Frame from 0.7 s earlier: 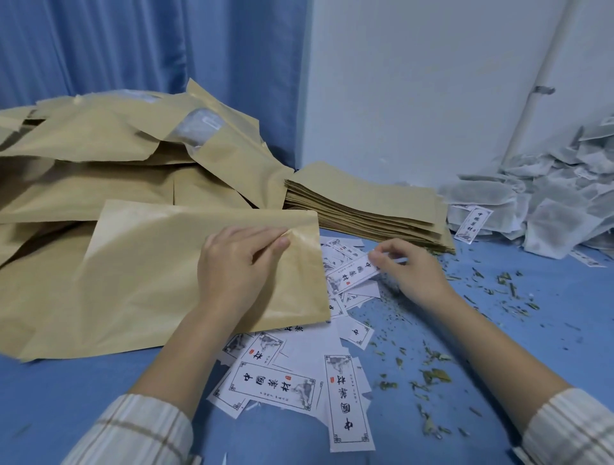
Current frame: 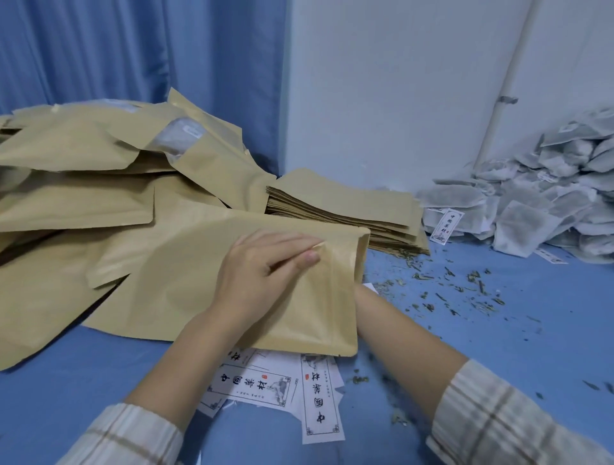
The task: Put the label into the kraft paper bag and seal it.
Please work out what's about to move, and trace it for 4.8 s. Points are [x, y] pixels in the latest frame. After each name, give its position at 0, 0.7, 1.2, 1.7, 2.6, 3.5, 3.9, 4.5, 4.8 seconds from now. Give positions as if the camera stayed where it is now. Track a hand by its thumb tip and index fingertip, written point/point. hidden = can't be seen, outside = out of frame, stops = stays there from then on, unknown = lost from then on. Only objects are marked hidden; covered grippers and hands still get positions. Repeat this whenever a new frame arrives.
kraft paper bag with clear window: [230, 283] [375, 196] [511, 142] [543, 157] [503, 191] [557, 176] [544, 171] [537, 189] [574, 204]
left hand: [320, 250]/[323, 236] [414, 218]/[439, 144] [446, 23]/[437, 50] [459, 39]/[464, 49] [396, 62]/[407, 72] [467, 26]/[439, 100] [434, 41]/[438, 81] [445, 50]/[444, 92] [458, 43]/[455, 70]
right hand: [310, 269]/[294, 267] [406, 153]/[393, 163] outside/[607, 69] [571, 61]/[578, 61] [593, 60]/[607, 18] [461, 13]/[514, 42] outside/[564, 41] outside/[569, 66] outside/[478, 64]

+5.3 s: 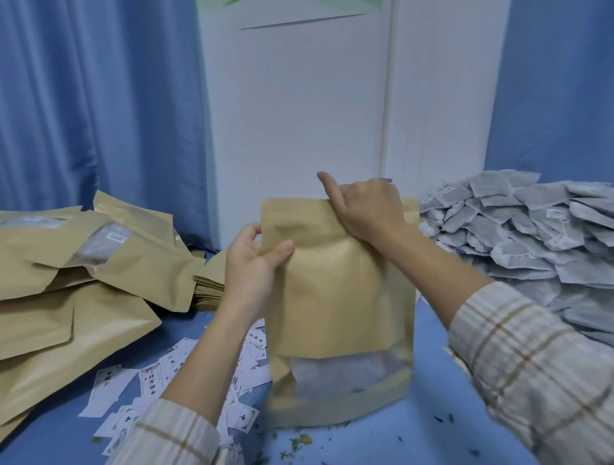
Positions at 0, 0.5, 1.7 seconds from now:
kraft paper bag with clear window: [339, 309] [315, 290] outside
left hand: [291, 242]/[282, 231] [289, 209]/[275, 200] outside
right hand: [319, 176]/[346, 209] [353, 246]/[355, 240] outside

